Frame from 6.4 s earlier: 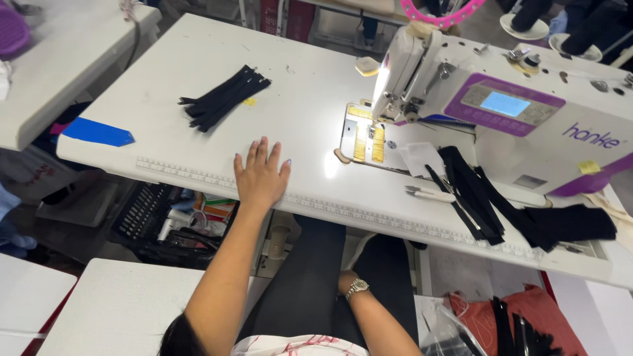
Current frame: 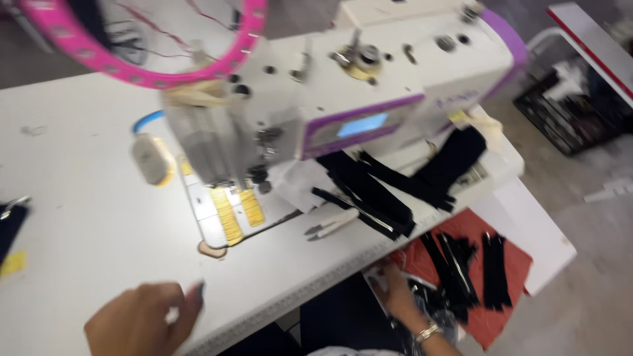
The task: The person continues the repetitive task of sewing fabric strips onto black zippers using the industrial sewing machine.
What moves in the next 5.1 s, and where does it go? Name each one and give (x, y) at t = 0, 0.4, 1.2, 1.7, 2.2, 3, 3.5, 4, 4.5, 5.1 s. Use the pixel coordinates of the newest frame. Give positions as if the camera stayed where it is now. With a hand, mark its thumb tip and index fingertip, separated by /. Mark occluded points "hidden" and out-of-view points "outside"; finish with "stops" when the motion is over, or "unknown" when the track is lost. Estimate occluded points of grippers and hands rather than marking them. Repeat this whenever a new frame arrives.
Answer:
black zipper with metal teeth: (354, 213) (354, 213) (354, 213) (354, 213) (354, 213) (351, 205) (359, 188) (281, 283) (238, 290) (245, 298)
left hand: (200, 284)/(176, 327) (215, 267)/(205, 284) (323, 341)/(305, 355) (320, 337)/(301, 352) (320, 334)/(301, 351) (321, 336)/(301, 355) (295, 340)/outside (281, 323)/(270, 280) (223, 257)/(244, 237) (243, 272)/(240, 239)
right hand: (371, 280)/(373, 265) (470, 304)/(473, 293) (416, 305)/(410, 299) (409, 302)/(410, 302) (410, 297)/(408, 302) (369, 221)/(364, 200) (370, 204)/(369, 187) (296, 296)/(285, 278) (248, 293)/(239, 278) (249, 295)/(246, 286)

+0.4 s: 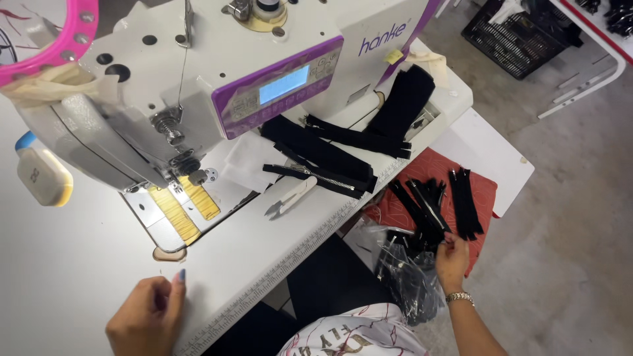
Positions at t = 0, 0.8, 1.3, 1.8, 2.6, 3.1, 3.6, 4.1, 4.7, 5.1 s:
black zipper with metal teeth: (315, 180) (315, 180) (315, 180) (315, 180) (307, 176) (313, 157) (248, 274) (205, 292) (214, 298) (219, 301)
left hand: (177, 274)/(170, 294) (304, 317)/(288, 336) (300, 315)/(283, 335) (299, 312)/(283, 333) (301, 314)/(285, 336) (277, 324)/(264, 344) (251, 315)/(236, 274) (174, 265)/(197, 237) (199, 274)/(192, 240) (187, 275)/(200, 246)
right hand: (445, 242)/(446, 232) (397, 255)/(392, 251) (390, 254)/(391, 254) (390, 250)/(389, 255) (327, 190)/(319, 169) (327, 171)/(323, 153) (266, 282)/(250, 268) (214, 293)/(201, 281) (216, 294)/(210, 286) (221, 289)/(212, 269)

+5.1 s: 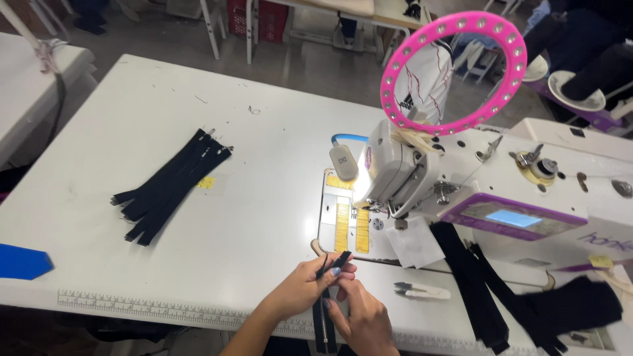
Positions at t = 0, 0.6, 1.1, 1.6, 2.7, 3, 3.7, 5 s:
black zipper with metal teeth: (323, 307) (317, 302) (318, 313) (323, 315) (327, 317) (327, 318) (328, 319) (331, 307)
right hand: (330, 300)/(336, 282) (331, 293)/(339, 276) (340, 290)/(340, 286) (335, 293)/(336, 290) (340, 299)/(339, 296) (340, 299)/(340, 300) (337, 300)/(338, 299) (342, 301)/(340, 295)

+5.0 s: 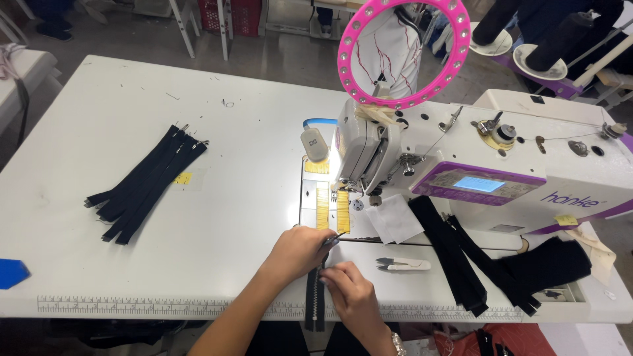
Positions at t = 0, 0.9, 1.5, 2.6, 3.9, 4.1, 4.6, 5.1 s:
black zipper with metal teeth: (315, 285) (317, 265) (324, 257) (333, 255) stops
left hand: (328, 243)/(328, 244) (297, 209)/(293, 192) (336, 230)/(330, 216) stops
right hand: (326, 279)/(323, 273) (326, 272)/(330, 251) (331, 284)/(326, 266) (433, 247)/(451, 234) (456, 255)/(460, 240) (453, 255)/(456, 240) (456, 258)/(458, 255) (457, 257)/(458, 253)

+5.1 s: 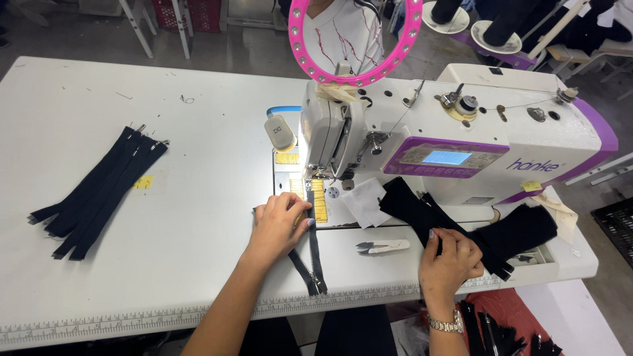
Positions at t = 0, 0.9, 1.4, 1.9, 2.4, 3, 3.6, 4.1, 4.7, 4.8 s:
black zipper with metal teeth: (314, 245) (314, 247) (304, 251) (298, 242) (306, 238) (305, 242) (310, 241) (313, 243) (313, 249) (311, 249)
left hand: (309, 222)/(309, 209) (311, 223)/(310, 208) (254, 259)/(232, 232) (273, 251)/(256, 221) (295, 236)/(285, 207) (292, 237)/(287, 214) (309, 231)/(307, 212) (313, 228)/(308, 213) (309, 234)/(311, 216) (309, 233)/(310, 217)
right hand: (433, 235)/(434, 231) (433, 235)/(435, 234) (310, 284)/(324, 244) (287, 278)/(295, 245) (297, 286)/(302, 257) (295, 290)/(301, 259) (294, 295)/(304, 267) (291, 316)/(302, 279) (349, 299)/(354, 272) (390, 265)/(400, 244)

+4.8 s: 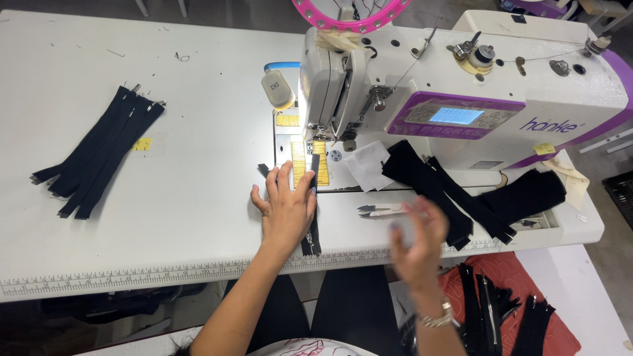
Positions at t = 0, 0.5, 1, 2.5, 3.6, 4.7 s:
black zipper with metal teeth: (313, 208) (310, 208) (312, 208) (289, 211) stops
black fabric strip: (430, 192) (423, 181) (440, 195) (331, 230) (461, 194) (461, 194)
left hand: (311, 194)/(312, 177) (313, 194)/(312, 179) (314, 195)/(307, 177) (324, 205)/(321, 182) (320, 203)/(325, 195) (325, 207)/(327, 205)
right hand: (392, 225)/(402, 205) (421, 195)/(426, 186) (463, 181)/(467, 179) (333, 219)/(331, 211) (337, 207)/(333, 193) (332, 215)/(331, 205)

